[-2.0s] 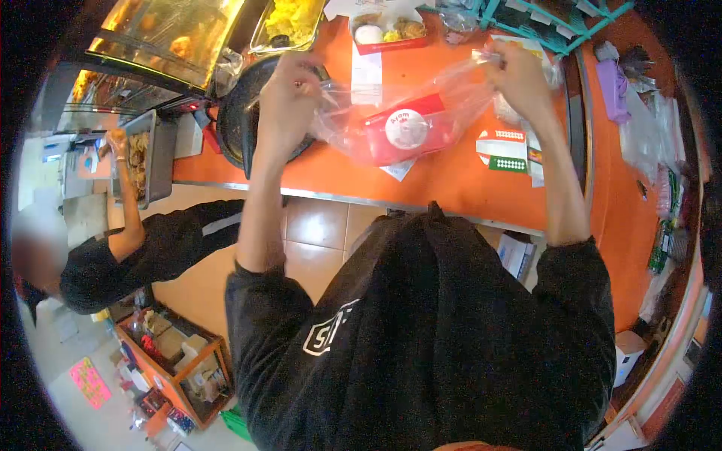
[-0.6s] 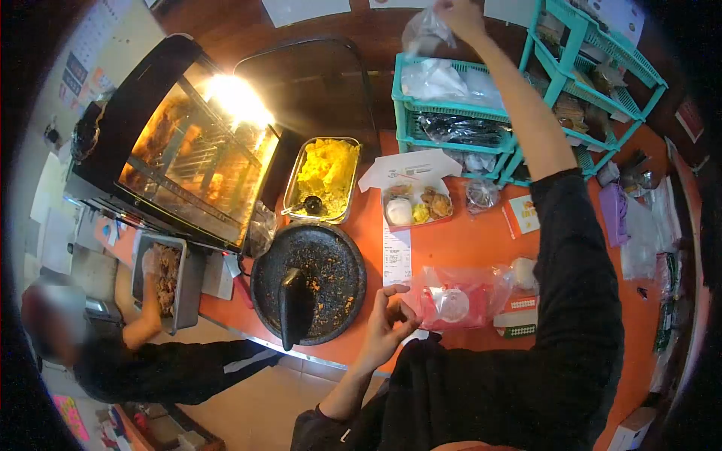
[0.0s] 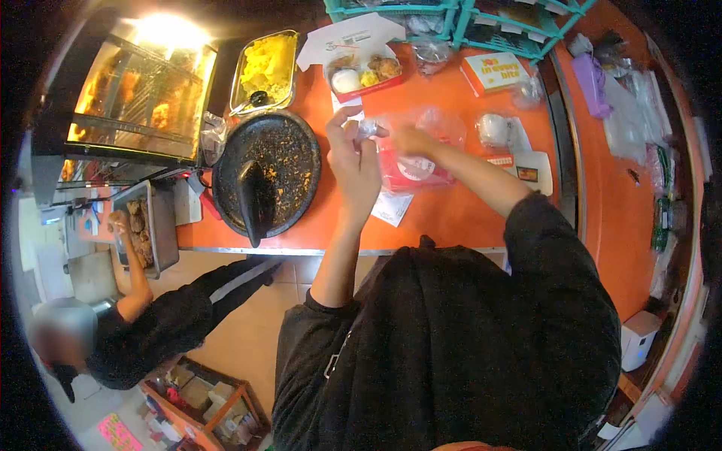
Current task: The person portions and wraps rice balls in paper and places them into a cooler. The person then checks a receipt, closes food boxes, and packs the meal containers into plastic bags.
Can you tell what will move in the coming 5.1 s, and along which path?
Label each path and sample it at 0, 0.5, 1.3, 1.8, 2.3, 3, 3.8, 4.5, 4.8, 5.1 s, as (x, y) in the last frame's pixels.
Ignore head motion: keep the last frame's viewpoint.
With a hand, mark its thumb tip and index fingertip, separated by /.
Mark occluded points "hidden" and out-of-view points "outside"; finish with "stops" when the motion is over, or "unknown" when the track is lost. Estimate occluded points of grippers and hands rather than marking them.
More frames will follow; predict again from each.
clear plastic bag with red meal box: (415, 163) (423, 168) (414, 143) (411, 150) (402, 148) (404, 163) (446, 154) (419, 151) (400, 164) (423, 147)
small clear condiment packet: (380, 23) (421, 163) (427, 121) hidden hidden hidden hidden hidden hidden hidden
left hand: (366, 140)/(351, 109) (366, 146)/(353, 109) (413, 184)/(372, 149) (415, 159)/(402, 135) (432, 154)/(420, 144) (424, 160)/(421, 148) (427, 130)/(425, 118) (404, 147)/(405, 145) (375, 162)/(388, 161) (398, 143)/(406, 143)
right hand: (393, 148)/(394, 145) (447, 132)/(455, 126) (455, 140)/(460, 132) (417, 149)/(419, 125) (424, 163)/(420, 138) (426, 107)/(419, 97) (414, 97)/(412, 89) (591, 40)/(593, 40) (589, 40)/(590, 39) (585, 39)/(586, 38)

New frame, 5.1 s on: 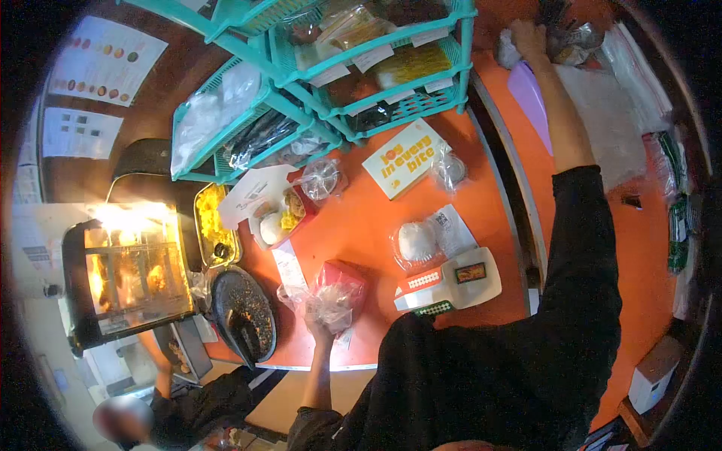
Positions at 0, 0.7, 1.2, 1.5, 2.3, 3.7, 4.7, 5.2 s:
clear plastic bag with red meal box: (336, 293) (339, 295) (331, 298) (327, 298) (333, 294) (334, 301) (301, 338) (301, 338)
printed order receipt: (343, 337) (343, 337) (343, 337) (343, 337) (343, 337) (343, 337) (323, 388) (307, 404)
left hand: (308, 303)/(320, 296) (328, 319)/(323, 309) (316, 313)/(316, 308) (312, 311)/(312, 307) (315, 304)/(316, 296) (317, 324)/(303, 316) (314, 391)/(321, 369) (321, 442)/(305, 395)
right hand: (514, 33)/(515, 29) (371, 222)/(375, 219) (316, 300)/(317, 289) (318, 297)/(318, 278) (316, 321)/(315, 318) (333, 277)/(337, 272) (329, 413)/(330, 403) (296, 406)/(291, 384)

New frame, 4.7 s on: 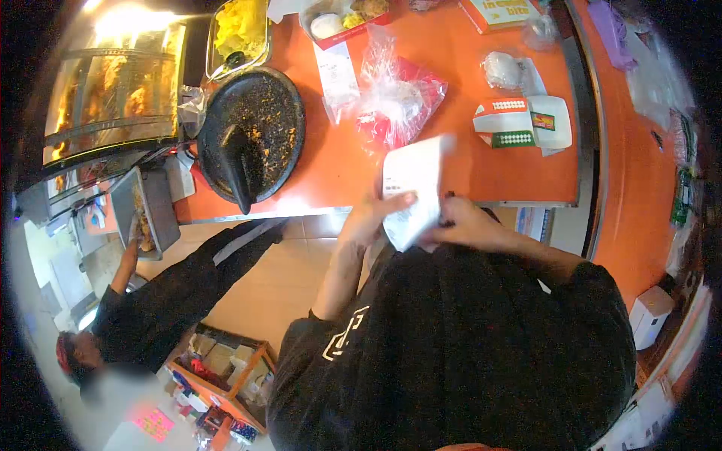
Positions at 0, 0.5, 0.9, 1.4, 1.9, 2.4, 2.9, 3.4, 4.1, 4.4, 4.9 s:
clear plastic bag with red meal box: (399, 101) (399, 101) (399, 101) (393, 94) (374, 95) (371, 98) (378, 97) (378, 97) (391, 99) (382, 102) (381, 103)
printed order receipt: (412, 192) (503, 125) (539, 97) (580, 88) (591, 109) (573, 146) (440, 108) (482, 90) (442, 156) (456, 87) (437, 123)
left hand: (405, 189)/(404, 166) (503, 235)/(480, 128) (482, 160)/(468, 112) (440, 117)/(437, 93) (392, 141)/(413, 131) (426, 167)/(416, 107) (433, 156)/(431, 149) (457, 164)/(459, 162) (395, 100)/(396, 71) (373, 95)/(365, 77) (379, 100)/(363, 77)
right hand: (424, 232)/(416, 221) (541, 92)/(518, 62) (575, 68)/(557, 39) (613, 34)/(573, 0) (649, 59)/(600, 6) (647, 116)/(615, 49) (447, 92)/(448, 85) (496, 67)/(496, 53) (459, 156)/(449, 142) (467, 92)/(462, 74) (439, 101)/(441, 91)

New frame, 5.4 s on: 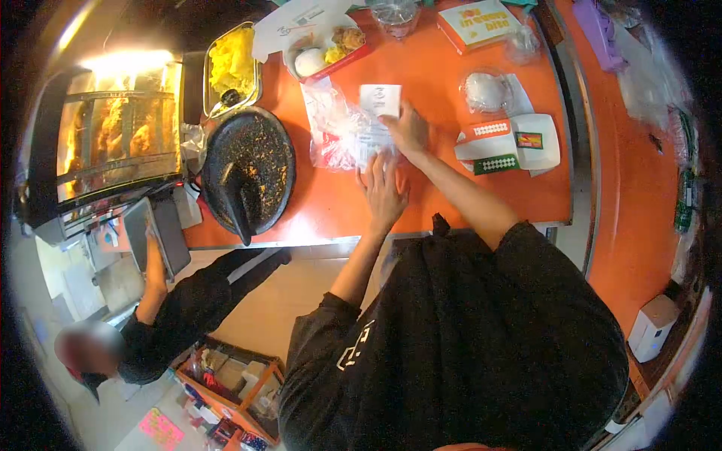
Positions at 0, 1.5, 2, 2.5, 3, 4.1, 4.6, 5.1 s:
clear plastic bag with red meal box: (345, 135) (386, 132) (386, 132) (386, 132) (361, 135) (392, 139) (660, 251) (686, 257)
printed order receipt: (379, 126) (379, 134) (379, 134) (379, 134) (379, 134) (430, 143) (647, 271) (659, 273)
left hand: (403, 178)/(385, 155) (636, 114)/(636, 119) (647, 123)/(647, 126) (624, 137)/(619, 135) (356, 167)/(356, 164) (392, 177)/(372, 145) (611, 232)/(622, 200) (631, 170)/(643, 147)
right hand: (382, 115)/(399, 107) (646, 96)/(643, 101) (639, 72)/(635, 75) (643, 94)/(640, 90) (418, 128)/(417, 136) (458, 137)/(460, 139) (661, 281)/(660, 276) (650, 92)/(651, 93)

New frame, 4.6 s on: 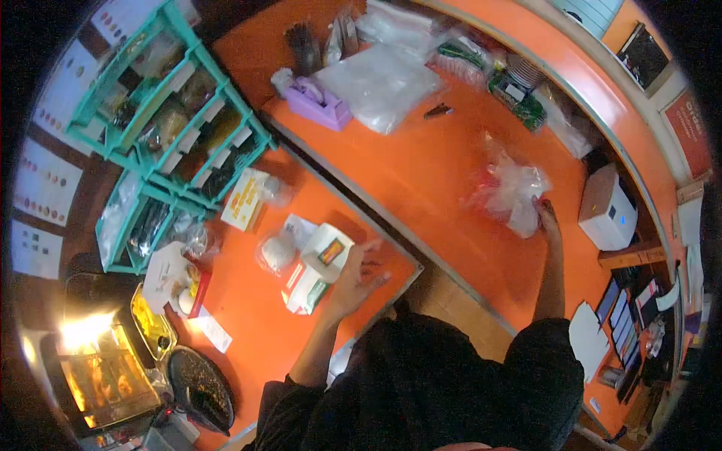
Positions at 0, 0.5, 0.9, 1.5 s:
clear plastic bag with red meal box: (508, 189) (532, 153) stops
printed order receipt: (523, 212) (541, 193) stops
left hand: (387, 277)/(375, 242) (405, 183)/(397, 152) (411, 128)/(405, 104) (412, 126)/(403, 109)
right hand: (540, 203)/(539, 198) (390, 86)/(392, 84) stops

